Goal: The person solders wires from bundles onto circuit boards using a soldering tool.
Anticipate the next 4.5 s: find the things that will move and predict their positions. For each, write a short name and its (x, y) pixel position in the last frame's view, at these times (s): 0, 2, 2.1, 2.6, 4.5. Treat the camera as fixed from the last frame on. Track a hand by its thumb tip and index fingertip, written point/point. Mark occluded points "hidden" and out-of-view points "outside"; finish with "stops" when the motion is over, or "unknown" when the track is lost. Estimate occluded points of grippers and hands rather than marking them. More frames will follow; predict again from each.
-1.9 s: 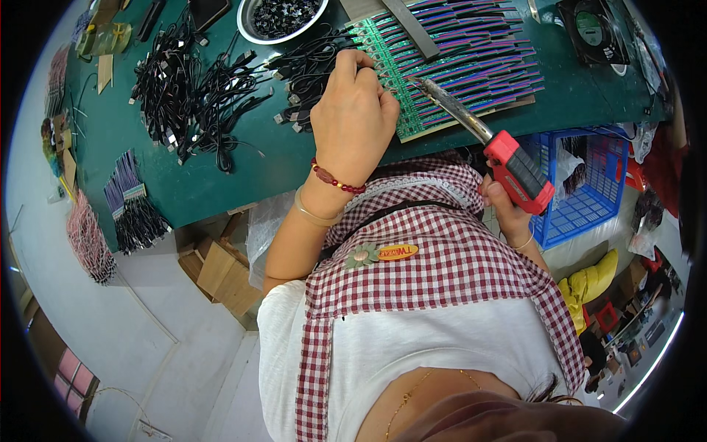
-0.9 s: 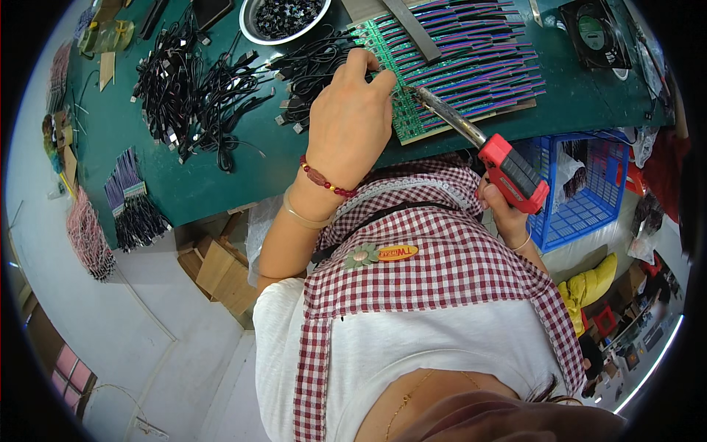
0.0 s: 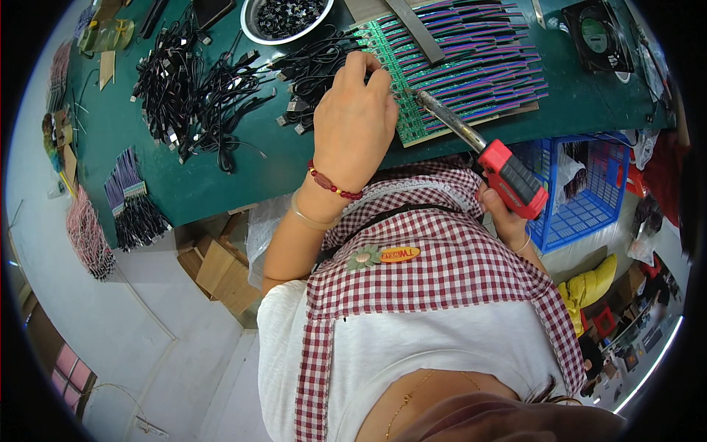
red and black soldering gun: (502, 169) (647, 134) (644, 126) (644, 179) (509, 172)
left hand: (386, 95)/(381, 92) (379, 100)/(371, 102) (377, 102)/(370, 104) (385, 95)/(378, 91) (390, 98)/(387, 86)
right hand: (480, 192)/(481, 183) (641, 136)/(638, 133) (636, 124)/(632, 125) (625, 165)/(628, 150) (486, 196)/(485, 186)

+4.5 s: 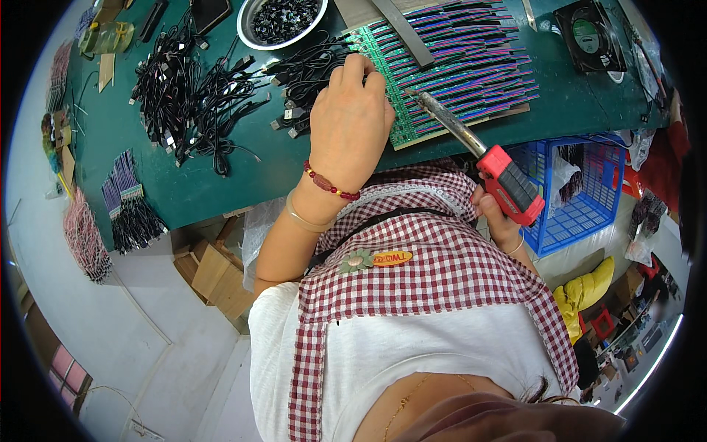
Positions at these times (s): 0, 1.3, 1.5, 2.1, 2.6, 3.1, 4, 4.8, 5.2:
red and black soldering gun: (500, 175) (531, 124) (525, 110) (450, 66) (476, 71) (466, 79) (457, 88) (504, 106) (497, 171)
bundled black USB cable: hidden hidden (250, 114) (342, 165) (368, 167) (368, 170) (376, 154) (308, 131) (308, 129)
left hand: (380, 102)/(377, 90) (207, 137)/(200, 127) (255, 121)/(254, 115) (351, 162)/(346, 161) (382, 162)/(362, 163) (379, 166)/(358, 169) (386, 144)/(378, 144) (381, 111)/(376, 106) (378, 107)/(374, 104)
right hand: (477, 199)/(476, 188) (515, 150)/(499, 123) (504, 142)/(490, 113) (401, 130)/(411, 82) (433, 124)/(436, 107) (430, 135)/(438, 113) (419, 138)/(425, 112) (461, 140)/(469, 110) (473, 194)/(478, 179)

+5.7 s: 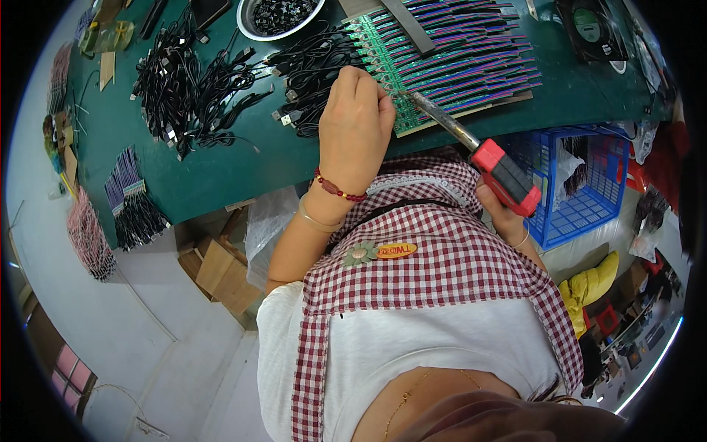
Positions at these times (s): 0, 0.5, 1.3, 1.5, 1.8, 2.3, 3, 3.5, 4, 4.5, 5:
red and black soldering gun: (497, 167) (501, 169) (498, 172) (508, 171) (512, 171) (526, 154) (534, 111) (476, 79) (475, 73) (477, 81) (502, 91)
bundled black USB cable: (218, 138) (218, 138) (218, 138) (218, 138) (218, 138) (218, 138) (292, 132) (373, 146) (384, 134) (382, 142) (381, 133)
left hand: (382, 97)/(376, 96) (382, 97)/(377, 94) (386, 98)/(381, 95) (386, 98)/(380, 94) (387, 98)/(380, 95) (378, 104)/(373, 94) (314, 111)/(310, 115) (401, 134)/(392, 132) (402, 125)/(394, 126) (404, 127)/(400, 120) (395, 120)/(393, 113)
right hand: (476, 188)/(480, 177) (478, 193)/(481, 183) (476, 195)/(480, 186) (481, 195)/(483, 187) (485, 193)/(485, 186) (499, 178)/(496, 150) (495, 142)/(497, 108) (429, 124)/(428, 113) (432, 123)/(436, 110) (442, 125)/(443, 111) (450, 123)/(468, 90)

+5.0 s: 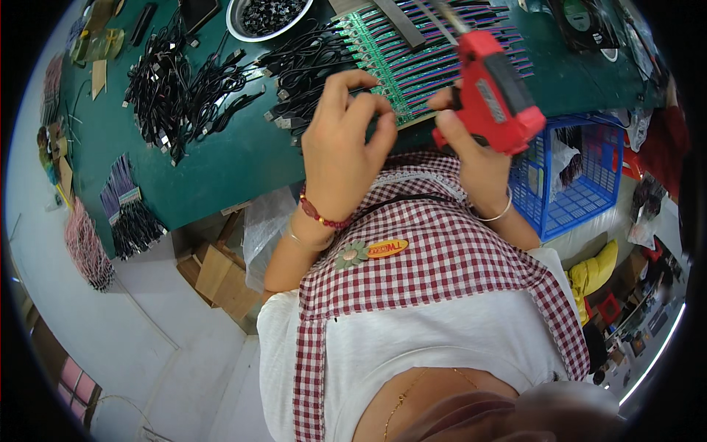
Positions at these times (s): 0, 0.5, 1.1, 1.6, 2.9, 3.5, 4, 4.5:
red and black soldering gun: (490, 82) (504, 158) (504, 167) (498, 173) (504, 171) (631, 170) (617, 63) (622, 67)
bundled black USB cable: (370, 128) (295, 132) (292, 131) (293, 132) (296, 133) (312, 122) (327, 114) (327, 114)
left hand: (384, 116)/(381, 109) (373, 101)/(368, 97) (374, 100)/(371, 96) (374, 100)/(369, 95) (375, 102)/(372, 97) (359, 111)/(359, 100) (306, 124)/(304, 117) (207, 35)/(194, 24)
right hand: (440, 116)/(456, 82) (483, 184)/(484, 165) (478, 191)/(481, 180) (476, 196)/(480, 184) (478, 192)/(479, 187) (625, 177)/(615, 142) (625, 58)/(616, 53) (624, 70)/(628, 77)

